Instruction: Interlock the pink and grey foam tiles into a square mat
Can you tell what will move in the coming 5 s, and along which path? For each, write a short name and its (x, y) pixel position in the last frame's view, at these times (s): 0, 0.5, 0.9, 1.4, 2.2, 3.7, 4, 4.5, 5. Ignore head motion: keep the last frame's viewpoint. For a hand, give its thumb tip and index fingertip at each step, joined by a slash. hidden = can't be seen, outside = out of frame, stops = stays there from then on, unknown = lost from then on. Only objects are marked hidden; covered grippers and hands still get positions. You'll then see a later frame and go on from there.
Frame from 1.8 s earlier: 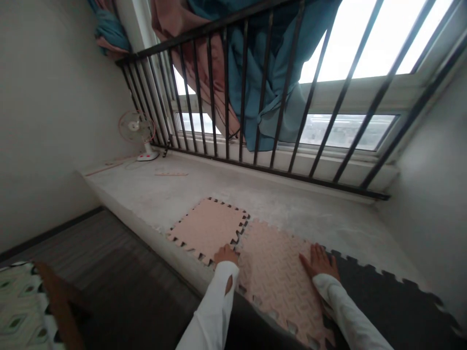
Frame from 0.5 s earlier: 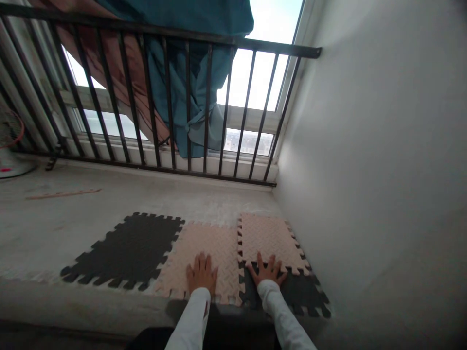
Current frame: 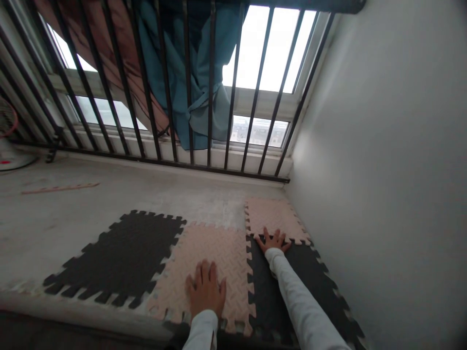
left hand: (220, 279)/(213, 263) (220, 280)/(213, 263) (221, 280)/(213, 263) (221, 280)/(213, 263) (220, 281)/(213, 263) (220, 279)/(213, 263) (220, 279)/(213, 263) (221, 281)/(213, 264) (144, 284)/(157, 268)
right hand: (256, 235)/(266, 228) (255, 229)/(264, 223) (256, 230)/(264, 223) (286, 231)/(287, 229) (294, 239)/(291, 236) (244, 248)/(254, 233) (259, 243)/(266, 232) (291, 242)/(303, 239) (283, 246)/(287, 237)

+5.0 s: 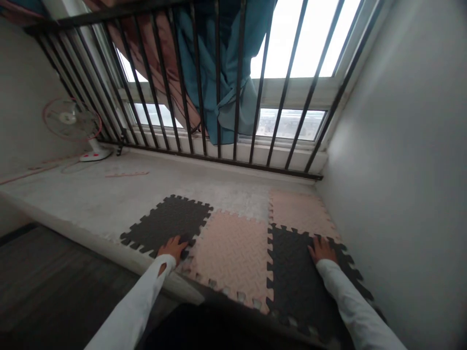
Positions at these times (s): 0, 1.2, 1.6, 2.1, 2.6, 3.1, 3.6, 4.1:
grey foam tile: (169, 226) (201, 196) (246, 197) (251, 197) stops
left hand: (182, 251)/(191, 241) (220, 209)/(223, 204) (267, 216)/(271, 210) (271, 220)/(275, 213) (272, 220)/(274, 212) (270, 221)/(273, 213) (272, 218)/(273, 210) (239, 212)/(229, 203)
right hand: (310, 244)/(316, 237) (296, 233)/(305, 227) (296, 233)/(304, 227) unknown

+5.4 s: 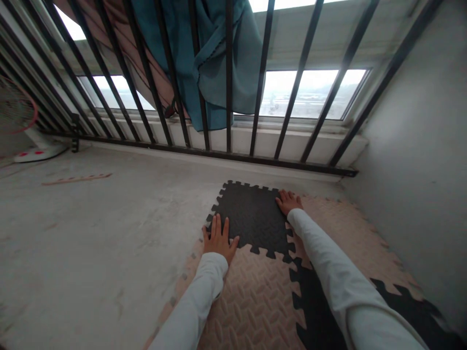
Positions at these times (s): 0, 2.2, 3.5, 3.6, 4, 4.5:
pink foam tile: (241, 301) outside outside hidden (239, 230) (244, 223)
grey foam tile: (358, 316) outside outside stops
grey foam tile: (253, 217) (247, 227) (247, 227) (247, 227) (247, 227) (228, 253)
right hand: (277, 199)/(280, 192) outside outside/(336, 284) outside/(336, 284) outside/(335, 284) outside/(335, 285)

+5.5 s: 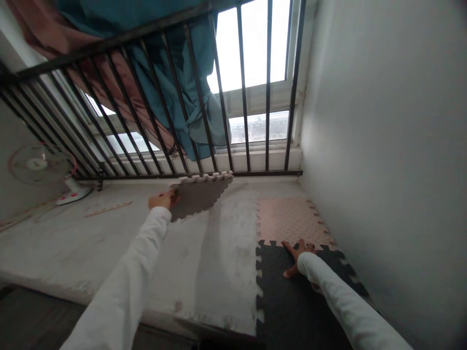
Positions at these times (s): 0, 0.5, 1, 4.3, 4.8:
pink foam tile: (290, 221) (290, 221) (291, 221) (121, 270) (121, 270)
pink foam tile: (201, 179) (146, 264) (145, 290) stops
grey foam tile: (310, 295) (310, 295) (315, 285) (129, 268) (139, 269)
grey foam tile: (198, 197) (126, 296) (101, 307) stops
left hand: (175, 190)/(170, 195) (151, 304)/(160, 296) (278, 325)/(285, 315) (162, 295)/(160, 294) (177, 280)/(175, 281)
right hand: (287, 280)/(285, 241) (277, 255)/(277, 239) (258, 235)/(256, 234) unknown

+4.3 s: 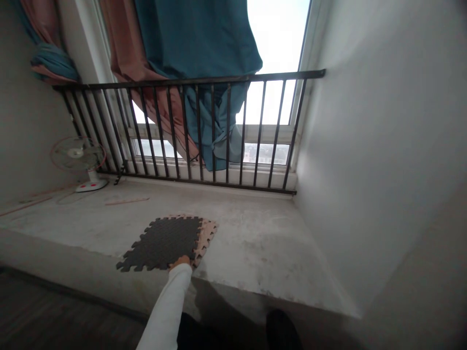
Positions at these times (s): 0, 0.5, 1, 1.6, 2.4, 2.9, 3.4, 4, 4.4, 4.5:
pink foam tile: (204, 235) (204, 235) (204, 235) (204, 235) (204, 235) (174, 237) (195, 245) (236, 259) (229, 257) (230, 257)
grey foam tile: (165, 243) (177, 242) (287, 262) (284, 261) (298, 267) (297, 263) (296, 264) (300, 266) hidden hidden
left hand: (192, 264)/(189, 264) (209, 251)/(204, 254) (254, 287)/(251, 267) (260, 304)/(257, 282) (252, 291)/(249, 269) (194, 259)/(193, 252) (224, 266)/(227, 257) (272, 286)/(277, 284) (260, 295)/(264, 282) (261, 293)/(265, 281)

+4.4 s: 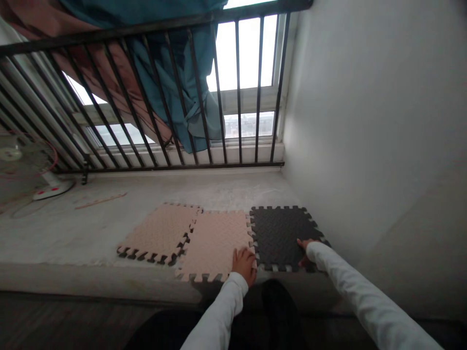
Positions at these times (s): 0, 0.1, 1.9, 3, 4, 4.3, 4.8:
grey foam tile: hidden hidden (286, 235) (287, 234) (296, 240) stops
left hand: (254, 271)/(257, 258) (254, 269)/(258, 257) (239, 240)/(233, 231) (241, 244)/(239, 233) (233, 239)/(229, 229) (181, 248)/(181, 246) (181, 243)/(178, 241)

